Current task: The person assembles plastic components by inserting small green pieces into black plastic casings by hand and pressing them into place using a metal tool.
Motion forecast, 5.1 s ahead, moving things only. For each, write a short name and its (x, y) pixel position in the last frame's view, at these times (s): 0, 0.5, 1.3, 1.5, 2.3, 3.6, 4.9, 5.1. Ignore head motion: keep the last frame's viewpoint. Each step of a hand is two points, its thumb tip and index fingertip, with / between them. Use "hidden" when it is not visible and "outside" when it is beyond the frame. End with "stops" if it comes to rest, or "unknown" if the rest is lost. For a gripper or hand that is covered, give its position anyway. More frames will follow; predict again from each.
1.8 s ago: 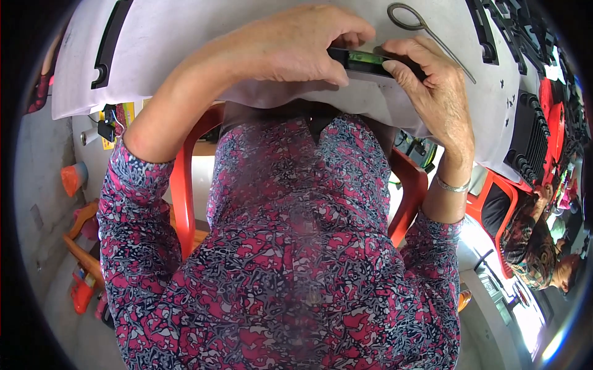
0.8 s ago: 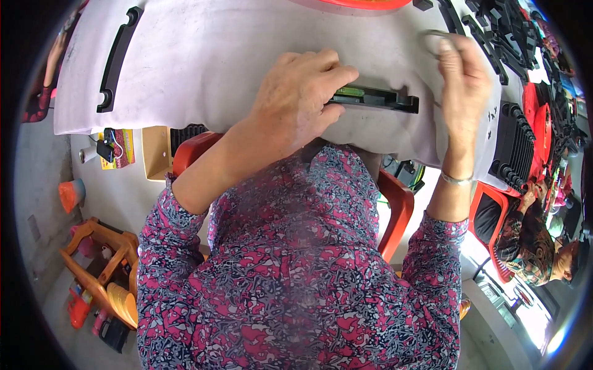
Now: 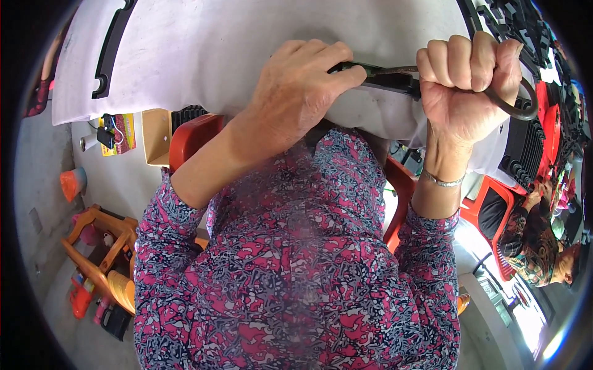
metal rod tool with ring handle: (459, 79) (438, 71) (437, 62) (435, 56) (441, 62) (432, 47) stops
small black plastic insert: hidden hidden hidden hidden hidden outside (374, 71) (372, 72)
small green vial: (368, 68) (357, 64) (363, 74) (364, 72) hidden (349, 76) hidden hidden
left hand: (336, 88)/(353, 74) (335, 83)/(353, 72) (335, 80)/(362, 55) (338, 81)/(364, 57) (339, 77)/(368, 65) (304, 74)/(308, 44) (336, 90)/(337, 61) (336, 90)/(339, 61)
right hand: (515, 49)/(484, 88) (495, 39)/(455, 78) (491, 28)/(446, 66) (487, 27)/(445, 64) (483, 31)/(451, 67) outside (391, 73)/(397, 72) (392, 73)/(398, 71)

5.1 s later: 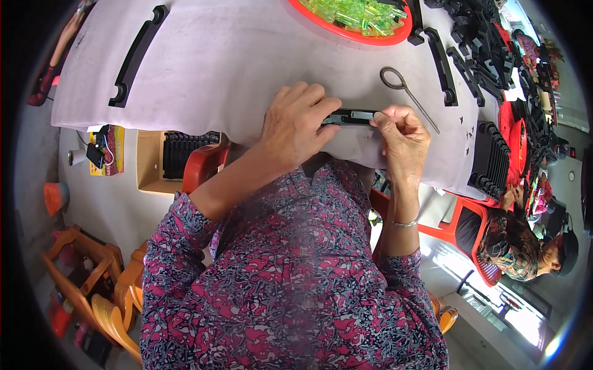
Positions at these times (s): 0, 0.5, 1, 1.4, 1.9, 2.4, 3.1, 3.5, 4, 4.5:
long black plastic casing: (345, 117) (345, 118) (345, 118) (354, 117) (357, 118) (358, 118) (357, 116) (356, 116) (352, 115) (352, 110)
left hand: (332, 129)/(337, 106) (331, 131)/(335, 109) (332, 132)/(336, 107) (336, 131)/(349, 111) (329, 129)/(350, 120) (328, 129)/(353, 118) (329, 130)/(354, 116) (330, 130)/(349, 119) (325, 132)/(344, 119) (329, 128)/(346, 112)
right hand: (376, 115)/(382, 113) (378, 113)/(382, 114) (375, 112)/(384, 114) (375, 113)/(382, 114) (376, 114)/(382, 114) (381, 114)/(385, 111) (364, 134)/(371, 119) (363, 128)/(362, 117) (363, 130)/(358, 119) (364, 123)/(360, 113)

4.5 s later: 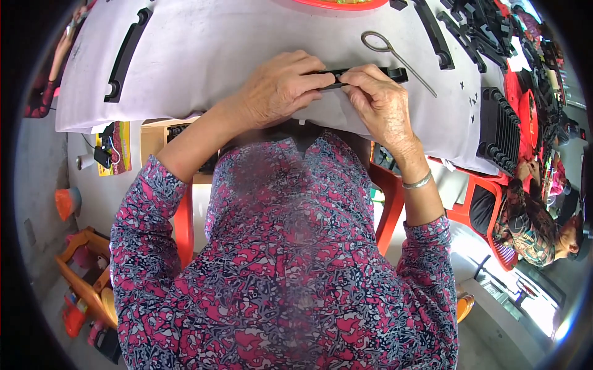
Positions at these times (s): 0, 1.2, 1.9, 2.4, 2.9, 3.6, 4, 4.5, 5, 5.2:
metal rod tool with ring handle: (397, 56) (415, 52) (414, 64) (409, 61) (403, 56) (415, 63) (408, 66) (417, 66) stops
long black plastic casing: (337, 78) (338, 84) (335, 86) (335, 81) (345, 88) (362, 88) (338, 84) stops
left hand: (316, 98)/(330, 80) (316, 96)/(334, 88) (326, 97)/(338, 86) (344, 84)/(349, 69) (368, 79)/(367, 79) (344, 93)/(351, 77) (331, 96)/(339, 83) stops
right hand: (352, 89)/(346, 79) (403, 38)/(400, 41) (459, 28)/(422, 66) (439, 16)/(413, 63) (477, 41)/(431, 66) (457, 33)/(439, 61) (455, 38)/(432, 67) (460, 36)/(437, 70) (453, 31)/(423, 65) (452, 33)/(422, 65)

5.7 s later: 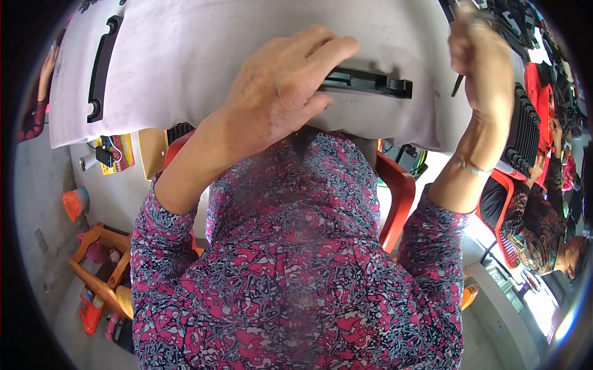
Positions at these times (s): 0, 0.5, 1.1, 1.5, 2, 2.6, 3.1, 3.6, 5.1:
metal rod tool with ring handle: (470, 51) (431, 47) (426, 45) stops
long black plastic casing: (335, 80) (328, 78) (324, 78) (321, 76) (316, 74) (317, 72) (318, 70) (219, 59) (115, 66)
small black plastic insert: (337, 76) (333, 75) (331, 74) (331, 72) hidden hidden hidden (222, 55) hidden
left hand: (325, 94)/(349, 56) (298, 90)/(298, 66) (304, 93)/(306, 64) (306, 89)/(308, 59) (295, 88)/(306, 60) (289, 85)/(308, 59) (293, 79)/(311, 56) (208, 87)/(195, 64) (118, 86)/(94, 94)
right hand: (469, 12)/(462, 40) (425, 38)/(437, 27) (330, 115)/(364, 76) (342, 114)/(365, 71) (323, 104)/(310, 89) (335, 105)/(314, 91) (335, 105)/(316, 87) (378, 68)/(377, 54) (449, 33)/(459, 39)

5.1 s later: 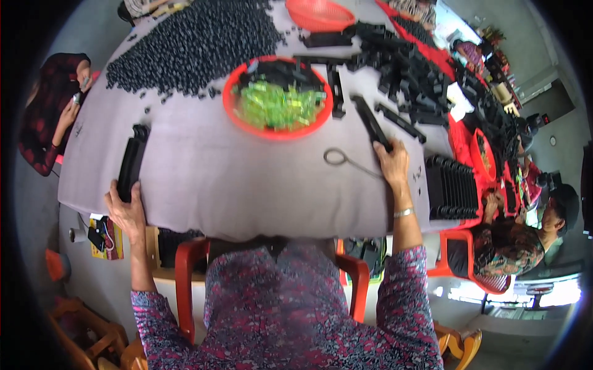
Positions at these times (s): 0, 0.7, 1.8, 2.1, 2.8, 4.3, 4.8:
long black plastic casing: (372, 125) (275, 182) (277, 193) (277, 196) (275, 194) (265, 199) (278, 204)
left hand: (134, 183)/(113, 179) (258, 205)/(224, 152) (263, 202)/(259, 181) (260, 205)/(259, 184) (259, 202)/(257, 184) (268, 209)/(256, 205) (276, 218)/(277, 197)
right hand: (376, 144)/(385, 144) (315, 182)/(313, 187) (333, 180)/(337, 185) (334, 181)/(338, 185) (325, 195)/(335, 190) (300, 175)/(300, 169) (313, 115)/(315, 112)

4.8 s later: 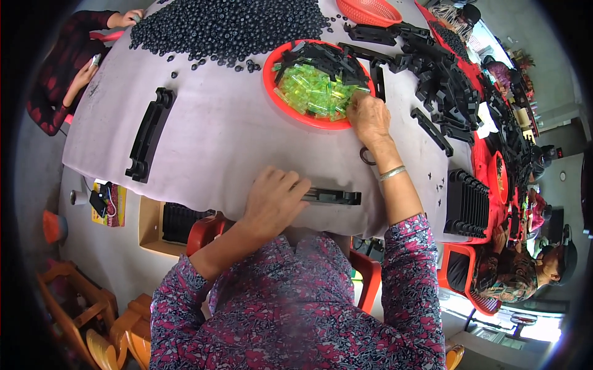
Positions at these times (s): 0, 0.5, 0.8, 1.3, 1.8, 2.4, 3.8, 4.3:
small green vial: (353, 102) (357, 131) (339, 186) (310, 191) (308, 189) stops
left hand: (301, 206)/(307, 185) (300, 203)/(309, 185) (301, 200)/(308, 180) (292, 199)/(299, 173) (294, 201)/(299, 177) (294, 202)/(301, 191) stops
right hand: (352, 106)/(354, 103) (360, 136)/(358, 133) (347, 193)/(346, 186) (322, 198)/(321, 189) (318, 192)/(320, 188) (312, 192)/(316, 192) (307, 213)/(317, 194) (312, 214)/(317, 187)

